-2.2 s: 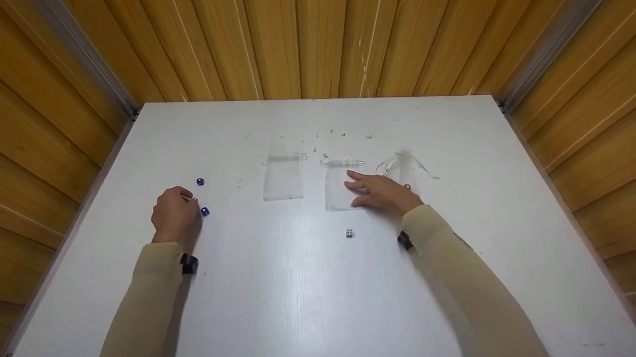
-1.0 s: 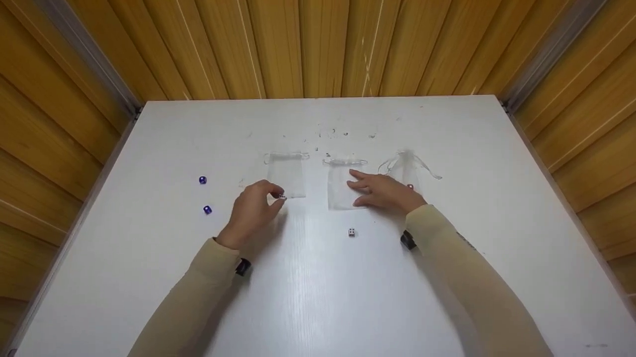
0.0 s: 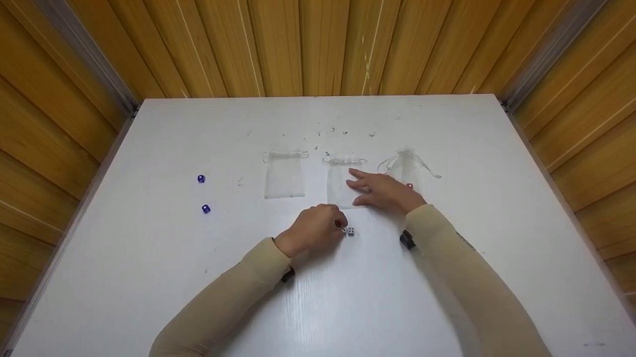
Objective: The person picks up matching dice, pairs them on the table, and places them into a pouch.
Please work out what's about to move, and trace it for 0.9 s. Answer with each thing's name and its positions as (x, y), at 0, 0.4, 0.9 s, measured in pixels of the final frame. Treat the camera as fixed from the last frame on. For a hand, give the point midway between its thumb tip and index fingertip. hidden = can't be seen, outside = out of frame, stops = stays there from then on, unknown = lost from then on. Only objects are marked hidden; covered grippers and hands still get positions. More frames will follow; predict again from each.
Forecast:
left hand: (348, 232) (349, 232) (349, 216)

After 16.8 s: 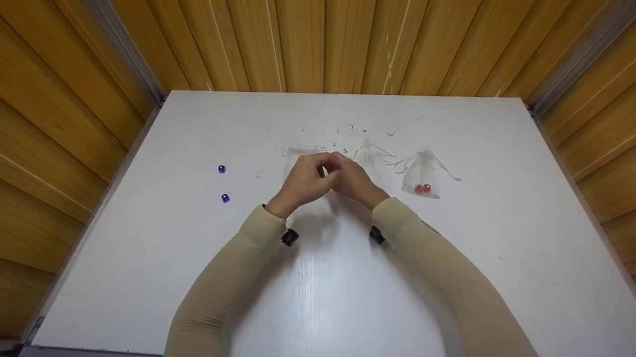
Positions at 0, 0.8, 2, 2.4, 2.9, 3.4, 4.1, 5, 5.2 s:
blue die: (225, 197) (225, 197) hidden (227, 197) (275, 200) (320, 219) (335, 231) stops
left hand: (343, 175) (327, 175) (232, 197) (232, 201) (282, 205) (325, 222) (339, 234) (307, 191) (284, 180)
right hand: (331, 169) (317, 179) stops

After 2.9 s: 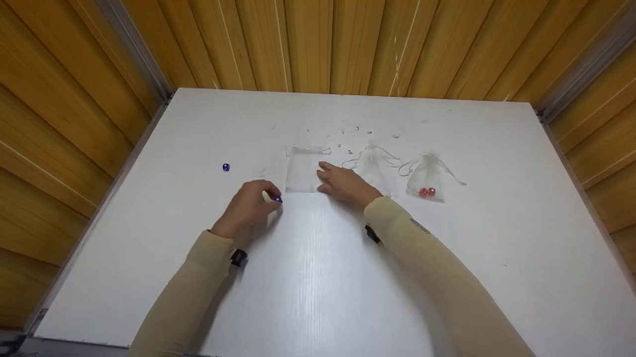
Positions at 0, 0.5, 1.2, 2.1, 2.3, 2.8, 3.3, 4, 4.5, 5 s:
blue die: (278, 199) (322, 220) (337, 232) stops
blue die: (226, 167) (226, 167) (226, 167) (226, 167) (226, 167) (225, 166) (225, 166) (228, 165) (236, 168) (256, 172)
left hand: (285, 205) (327, 224) (341, 236) (310, 191) (287, 180) (248, 165) (230, 167) (231, 168) (239, 173) (263, 176)

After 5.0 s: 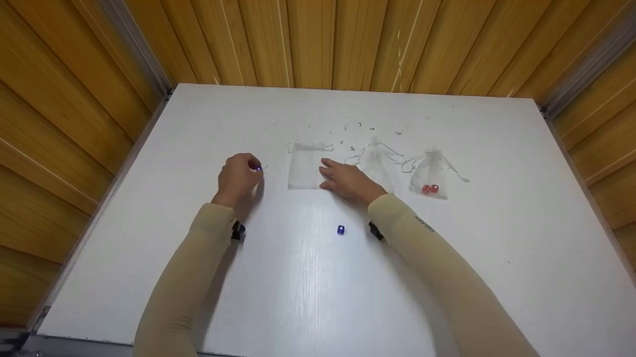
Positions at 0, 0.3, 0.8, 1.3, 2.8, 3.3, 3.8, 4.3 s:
blue die: (258, 169) (273, 175) (306, 199) (329, 221) (334, 228) stops
sheer white drawstring pouch: (307, 167) (307, 167) (307, 167) (307, 167) (307, 167) (308, 164) (315, 157) (318, 160)
left hand: (265, 173) (281, 179) (313, 202) (335, 226) (298, 161) (297, 152) (302, 159) (309, 164)

